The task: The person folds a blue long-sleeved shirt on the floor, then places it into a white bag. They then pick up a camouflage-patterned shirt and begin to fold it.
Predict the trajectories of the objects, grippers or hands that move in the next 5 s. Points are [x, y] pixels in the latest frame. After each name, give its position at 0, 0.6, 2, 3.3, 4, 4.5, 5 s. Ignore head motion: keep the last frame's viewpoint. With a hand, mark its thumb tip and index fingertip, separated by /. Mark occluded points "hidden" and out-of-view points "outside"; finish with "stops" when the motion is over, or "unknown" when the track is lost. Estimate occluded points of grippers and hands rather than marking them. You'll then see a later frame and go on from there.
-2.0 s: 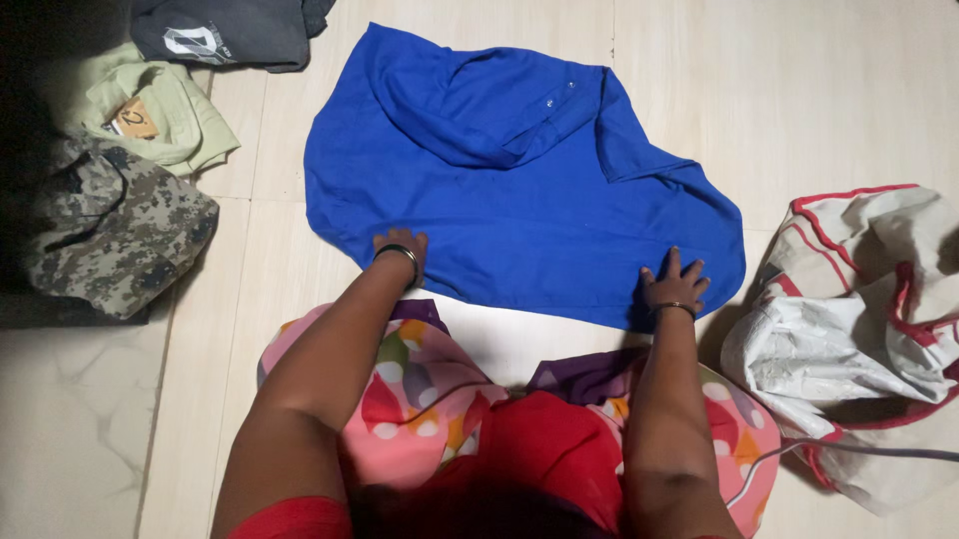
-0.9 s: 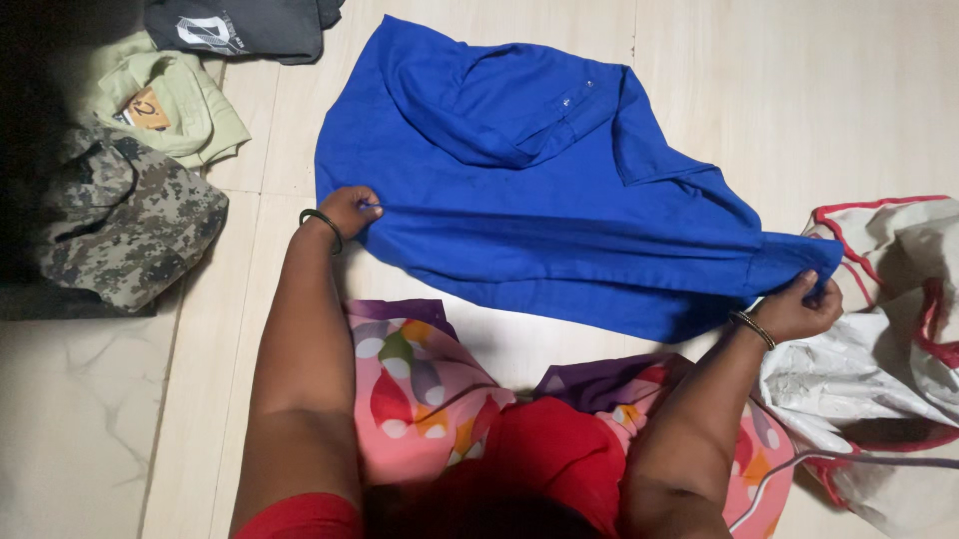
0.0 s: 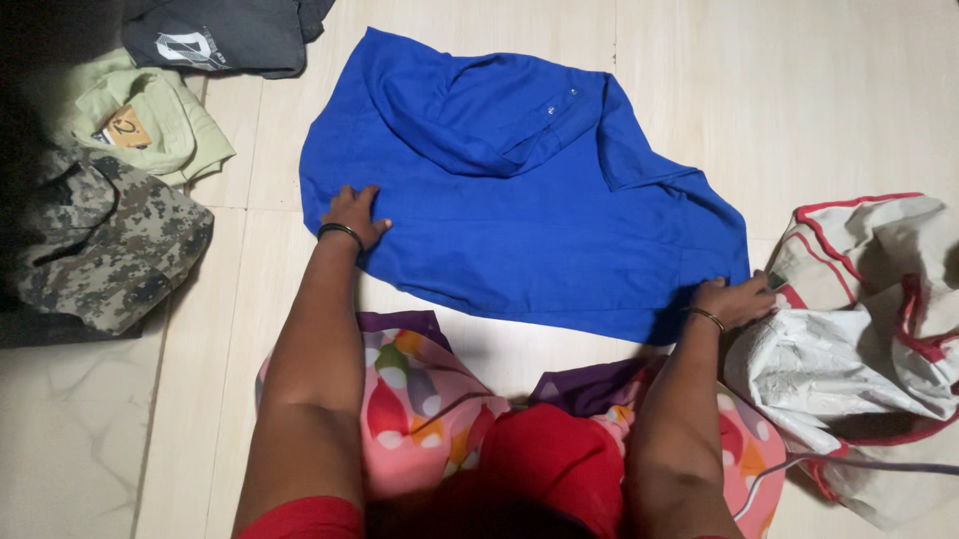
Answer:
blue long-sleeved shirt: [520, 201] [516, 225] [508, 240] [522, 236] [516, 240] stops
left hand: [391, 224]/[375, 187] [397, 283]/[373, 242] [426, 245]/[426, 173] [431, 238]/[417, 187] [438, 212]/[427, 202] [449, 205]/[446, 217] [444, 182]/[454, 187]
right hand: [718, 279]/[753, 274] [625, 278]/[649, 253] [683, 167]/[687, 173] [530, 188]/[540, 180] [621, 262]/[622, 252] [618, 290]/[625, 289] [661, 255]/[659, 248]

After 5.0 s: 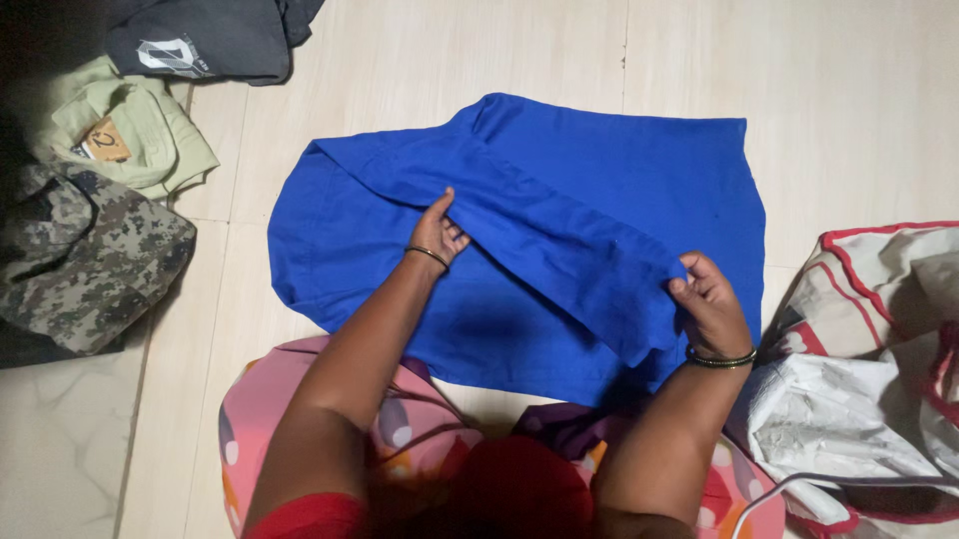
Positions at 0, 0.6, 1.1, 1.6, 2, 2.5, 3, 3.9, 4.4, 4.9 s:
left hand: [449, 191]/[460, 194] [374, 125]/[382, 145] [389, 95]/[417, 87] [377, 114]/[402, 114] [465, 221]/[435, 196] [468, 227]/[436, 200] [465, 223]/[434, 200] [469, 225]/[438, 201] stops
right hand: [670, 277]/[668, 269] [621, 277]/[641, 261] [636, 307]/[643, 298] [714, 273]/[721, 276] [663, 291]/[706, 276] [730, 210]/[766, 192] [745, 206]/[774, 201] [640, 185]/[661, 158] [622, 168]/[643, 142] [583, 170]/[589, 140]

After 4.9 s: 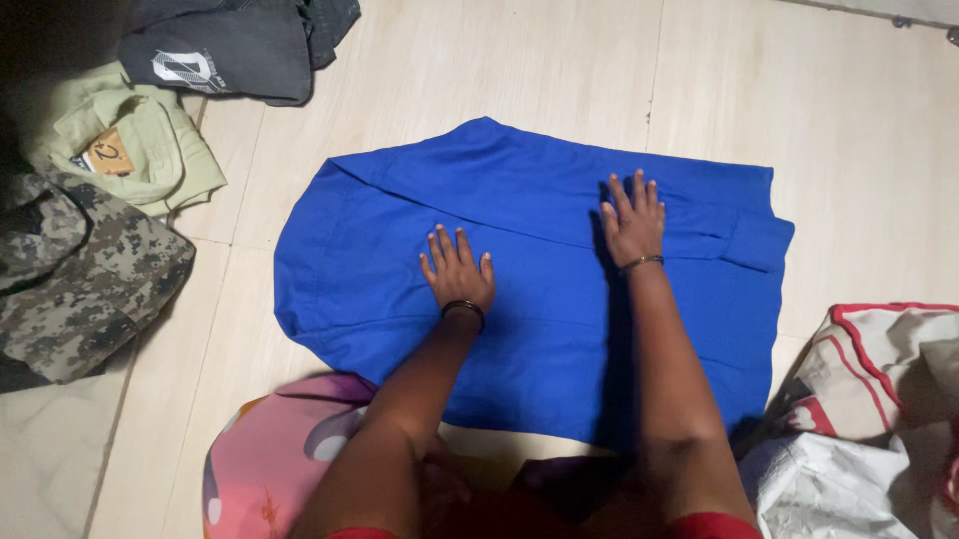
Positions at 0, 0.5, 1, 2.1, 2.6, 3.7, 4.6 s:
blue long-sleeved shirt: [529, 287] [529, 268] [551, 259] [551, 264] [554, 262] [543, 227] [537, 230]
left hand: [487, 255]/[456, 227] [476, 247]/[453, 213] [461, 323]/[456, 281] [390, 284]/[372, 291] [372, 296]/[356, 299] [374, 223]/[346, 228] [400, 205]/[376, 194]
right hand: [604, 205]/[613, 176] [668, 336]/[690, 314] [652, 363]/[691, 341] [728, 380]/[714, 383] [729, 383]/[718, 379] [775, 321]/[809, 317] [699, 288]/[737, 269]

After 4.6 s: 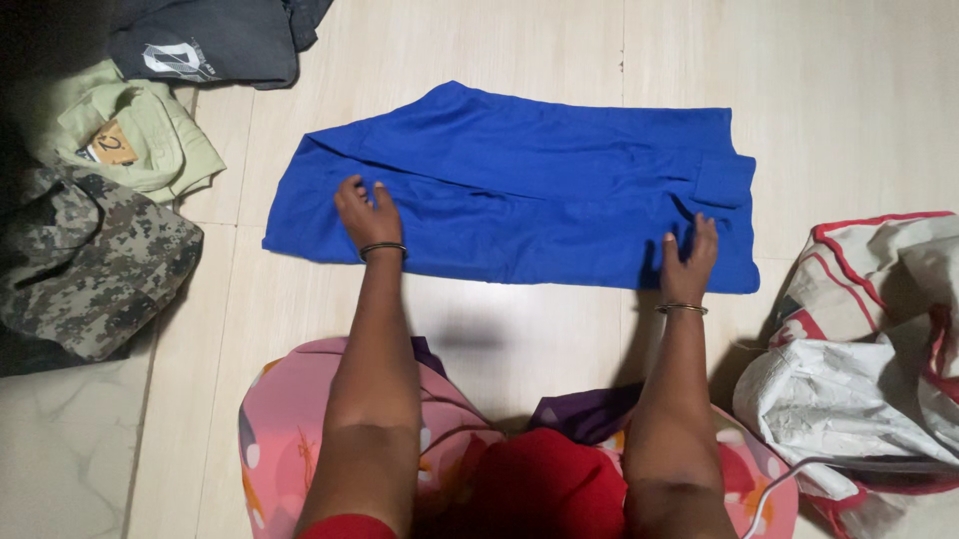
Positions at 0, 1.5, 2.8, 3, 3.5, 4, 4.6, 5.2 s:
blue long-sleeved shirt: [512, 195] [497, 285] [499, 291] [498, 290] [493, 288] [482, 287] [485, 290] [514, 298]
left hand: [380, 183]/[356, 175] [404, 194]/[402, 152] [377, 241]/[382, 233] [385, 238]/[385, 223] [420, 250]/[374, 221] [391, 259]/[355, 223] [460, 276]/[423, 241] [532, 337]/[524, 298]
right hand: [668, 236]/[701, 214] [689, 226]/[703, 189] [708, 347]/[716, 327] [705, 355]/[715, 339] [658, 309]/[691, 289] [650, 297]/[676, 272] [685, 297]/[734, 308] [739, 295]/[765, 303]

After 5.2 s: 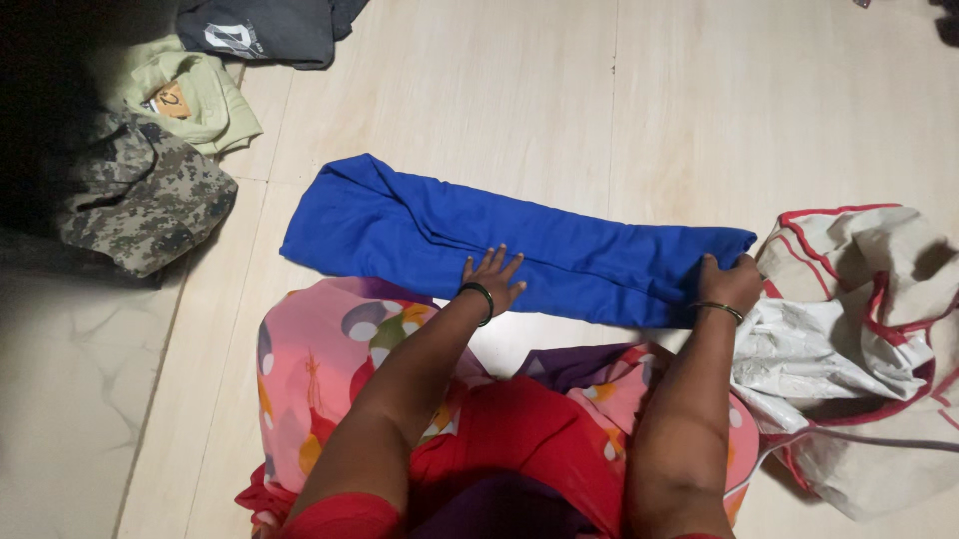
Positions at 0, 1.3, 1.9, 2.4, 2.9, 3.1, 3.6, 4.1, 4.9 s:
blue long-sleeved shirt: [509, 252] [456, 238] [463, 236] [522, 253] [504, 250] [501, 250] [499, 251] [503, 248] [535, 219]
left hand: [523, 283]/[519, 252] [525, 285]/[522, 249] [533, 280]/[527, 245] [570, 288]/[562, 249] [553, 256]/[550, 246] [562, 281]/[542, 242] [553, 293]/[552, 247] [558, 338]/[561, 265] [527, 317]/[569, 261]
right hand: [705, 255]/[727, 264] [545, 248]/[560, 219] [627, 250]/[647, 258] [659, 278]/[697, 265] [560, 249]/[580, 238] [585, 241]/[590, 233] [547, 245]/[565, 218] [611, 245]/[646, 244] [613, 265]/[608, 268]

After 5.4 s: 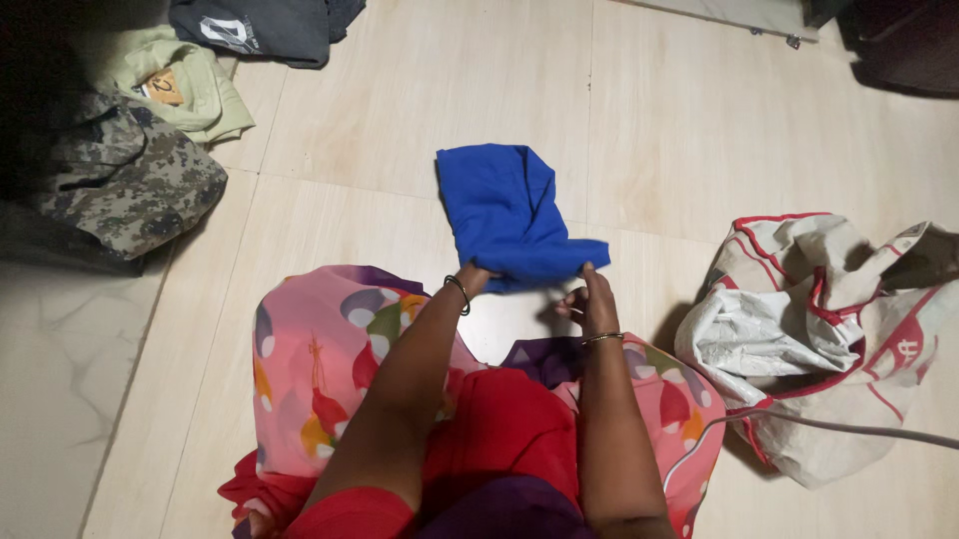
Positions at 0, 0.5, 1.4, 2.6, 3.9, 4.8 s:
blue long-sleeved shirt: [512, 222] [527, 268] [523, 266] [515, 275] [516, 266] [531, 234]
left hand: [502, 269]/[503, 265] [493, 281]/[500, 283] [499, 249]/[490, 234] [488, 229]/[477, 232] [449, 215]/[431, 219] [427, 232]/[421, 239]
right hand: [590, 268]/[575, 276] [565, 280]/[568, 276] [564, 269]/[573, 283] [577, 265]/[573, 279] [494, 273]/[516, 235] [578, 258]/[575, 248]

